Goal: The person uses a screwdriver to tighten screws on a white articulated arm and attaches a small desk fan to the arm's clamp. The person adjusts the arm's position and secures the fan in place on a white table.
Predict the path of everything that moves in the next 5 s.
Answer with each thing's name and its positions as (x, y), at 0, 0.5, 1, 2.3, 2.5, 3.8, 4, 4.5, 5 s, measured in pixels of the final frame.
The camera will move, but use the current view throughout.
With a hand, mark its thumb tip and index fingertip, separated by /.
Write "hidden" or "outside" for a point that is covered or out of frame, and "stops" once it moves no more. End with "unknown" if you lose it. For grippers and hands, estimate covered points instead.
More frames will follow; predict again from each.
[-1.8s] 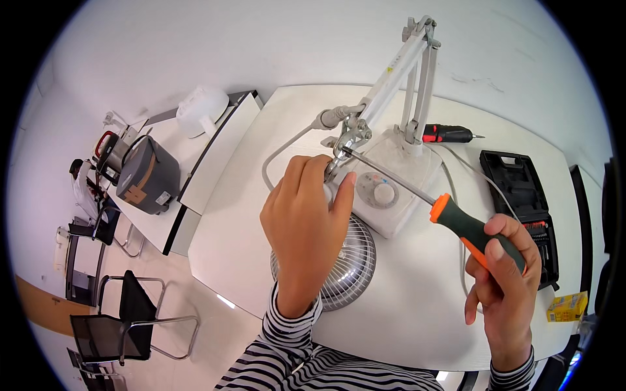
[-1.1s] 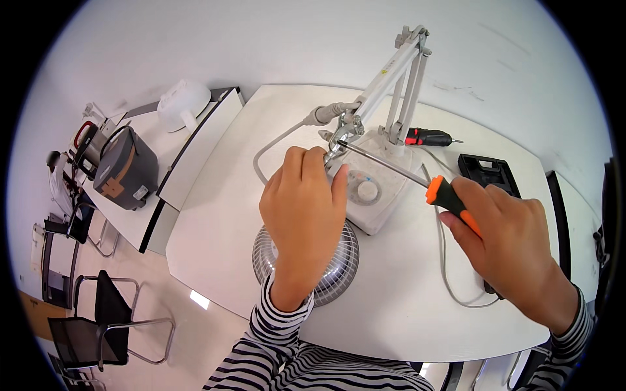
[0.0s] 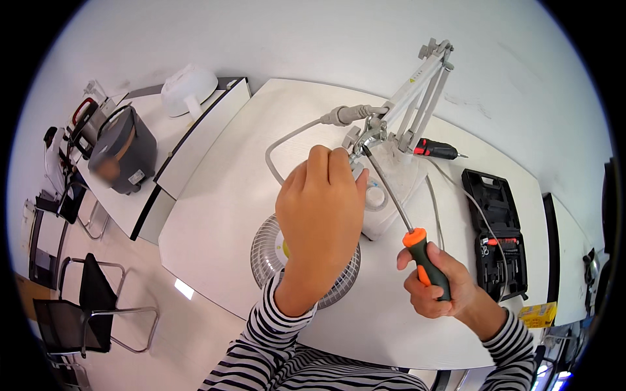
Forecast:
orange and dark green screwdriver: (415, 239) (446, 210) (452, 200) (428, 239) hidden hidden hidden hidden hidden
white articulated arm lamp with base: (416, 85) (411, 84) (410, 85) (366, 80) (364, 76) (365, 82) stops
left hand: (360, 177)/(342, 162) (357, 178)/(335, 166) (360, 169)/(341, 156) (335, 164)/(328, 138) (337, 155)/(332, 128) (337, 161)/(330, 129) (335, 163)/(334, 130) (333, 158)/(330, 133) (324, 160)/(328, 139)
right hand: (431, 244)/(395, 263) (471, 219)/(470, 201) (459, 220)/(466, 193) (436, 250)/(403, 247) (440, 258)/(412, 251) (401, 265)/(385, 258) (399, 270)/(383, 267) (395, 269)/(377, 268) (393, 266)/(370, 265)

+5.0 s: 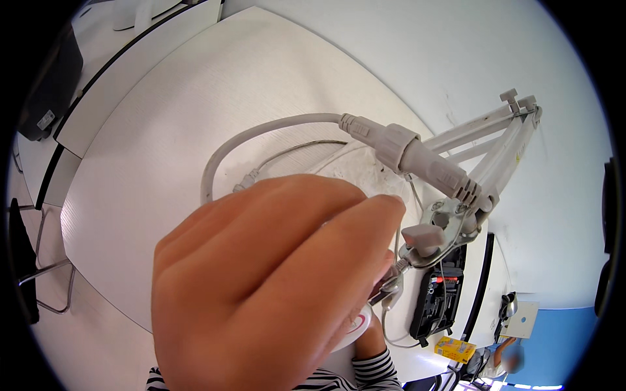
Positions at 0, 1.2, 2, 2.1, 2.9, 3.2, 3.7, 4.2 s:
orange and dark green screwdriver: hidden (313, 278) (465, 191) (464, 176) (484, 214) (484, 261) (456, 341) (352, 354)
white articulated arm lamp with base: (509, 156) (521, 171) (535, 186) (540, 189) (518, 213) (517, 261) (522, 282) (522, 282)
left hand: (347, 243)/(369, 200) (361, 252)/(353, 205) (345, 246)/(351, 211) (351, 245)/(358, 212) (358, 244)/(377, 200) (376, 274)/(401, 235) outside/(365, 370) (333, 387)/(342, 349)
right hand: (344, 311)/(314, 295) (323, 299)/(304, 285) (456, 181)/(448, 162) (457, 167)/(450, 149) (473, 204)/(465, 189) (474, 249)/(472, 232) (452, 337)/(448, 314) (342, 378)/(346, 340)

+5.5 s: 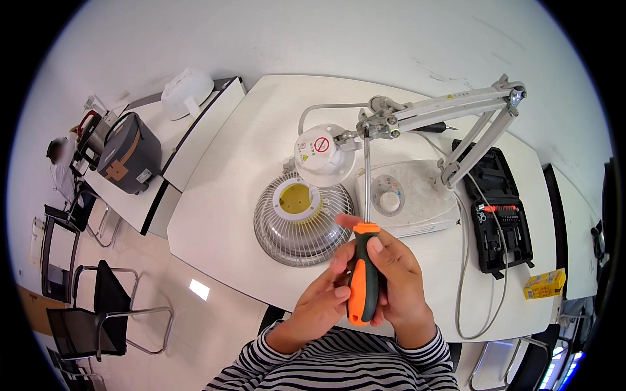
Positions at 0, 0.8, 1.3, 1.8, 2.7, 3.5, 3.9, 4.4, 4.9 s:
orange and dark green screwdriver: (367, 230) (376, 227) (386, 226) (393, 224) (390, 218) (383, 216) (382, 212) (382, 211) (386, 217)
left hand: (345, 287)/(374, 259) (377, 299)/(378, 263) (377, 261)/(398, 235) (396, 255)/(404, 226) (383, 237)/(403, 217) (377, 225)/(395, 215) (378, 229)/(395, 214) (342, 156)/(334, 138) (349, 133)/(345, 123)
right hand: (376, 237)/(345, 218) (369, 312)/(375, 282) (394, 293)/(398, 255) (374, 289)/(416, 265) (385, 286)/(402, 254) (364, 273)/(399, 245) (399, 269)/(373, 242) (365, 265)/(398, 239) (379, 269)/(385, 245)

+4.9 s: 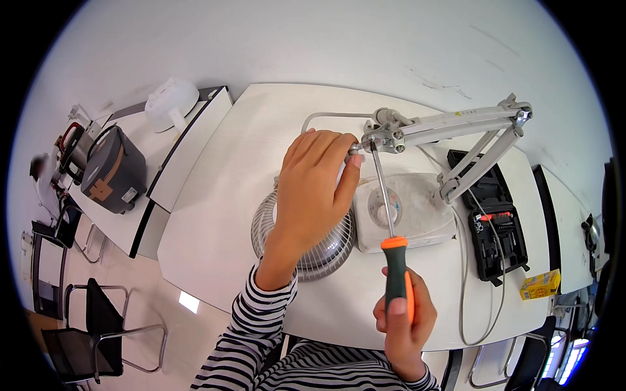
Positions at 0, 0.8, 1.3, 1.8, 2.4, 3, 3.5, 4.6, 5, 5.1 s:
orange and dark green screwdriver: (394, 243) (408, 259) (417, 268) (425, 259) (425, 269) (438, 287) (437, 281) (415, 284) (439, 282) (426, 275)
white articulated arm lamp with base: (462, 123) (464, 126) (467, 128) (468, 128) (472, 130) (478, 135) (473, 132) (472, 126) (478, 128) (469, 123)
left hand: (355, 157)/(349, 145) (360, 174)/(351, 158) (359, 181)/(358, 162) (360, 181)/(355, 161) (365, 186)/(355, 167) (368, 202)/(359, 183) (369, 201)/(359, 180) (369, 195)/(354, 177) stops
right hand: (391, 298)/(393, 270) (399, 297)/(426, 273) (411, 306)/(436, 285) (457, 275)/(421, 264) (419, 305)/(445, 286) (431, 313)/(452, 299) (458, 306)/(451, 288) (412, 316)/(428, 296) (434, 317)/(458, 288) (439, 313)/(451, 282)

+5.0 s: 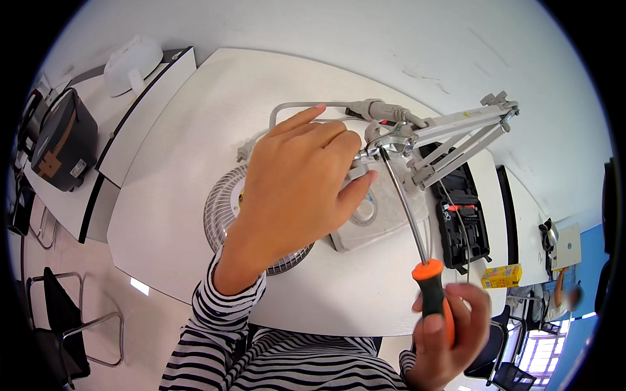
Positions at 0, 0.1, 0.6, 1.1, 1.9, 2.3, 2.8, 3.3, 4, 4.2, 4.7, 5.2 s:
orange and dark green screwdriver: (427, 271) (412, 263) (392, 262) (398, 270) (406, 270) (397, 272) (404, 260) (416, 258) (438, 267) (438, 266) (438, 260) (464, 235)
left hand: (359, 170)/(345, 151) (355, 171)/(341, 151) (349, 175)/(335, 150) (343, 169)/(338, 148) (348, 171)/(340, 147) (347, 171)/(339, 147) (349, 171)/(339, 148) (344, 176)/(337, 145) (352, 172)/(344, 154) stops
right hand: (427, 307)/(446, 277) (432, 303)/(435, 269) (382, 299)/(409, 258) (400, 301)/(425, 269) (431, 280)/(393, 266) (417, 284)/(387, 265) (398, 282)/(417, 249) (422, 286)/(419, 276) (445, 317)/(450, 327) (448, 323)/(454, 333) (453, 312)/(473, 298) (467, 262)/(485, 233)

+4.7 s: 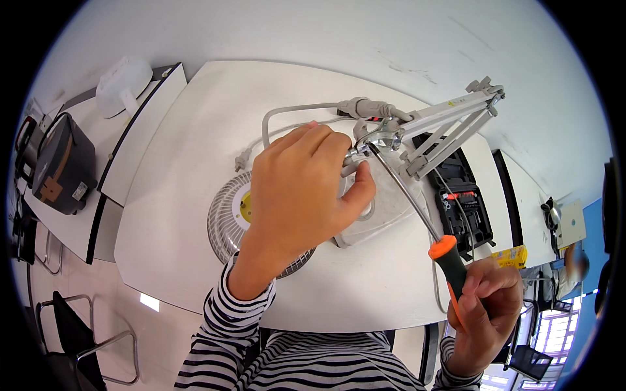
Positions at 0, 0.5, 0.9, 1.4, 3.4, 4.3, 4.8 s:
orange and dark green screwdriver: (442, 247) (465, 221) (444, 240) (435, 246) (380, 306) (379, 305) (380, 297)
left hand: (354, 166)/(343, 152) (351, 167)/(335, 149) (357, 167)/(341, 151) (354, 168)/(340, 150) (407, 300)/(404, 260) (374, 268)/(381, 259) (291, 241)/(369, 206)
right hand: (461, 297)/(479, 281) (471, 247)/(485, 217) (449, 265)/(437, 267) (450, 265)/(412, 268) (369, 328)/(370, 307) (371, 326)/(371, 306) (372, 321)/(369, 301)

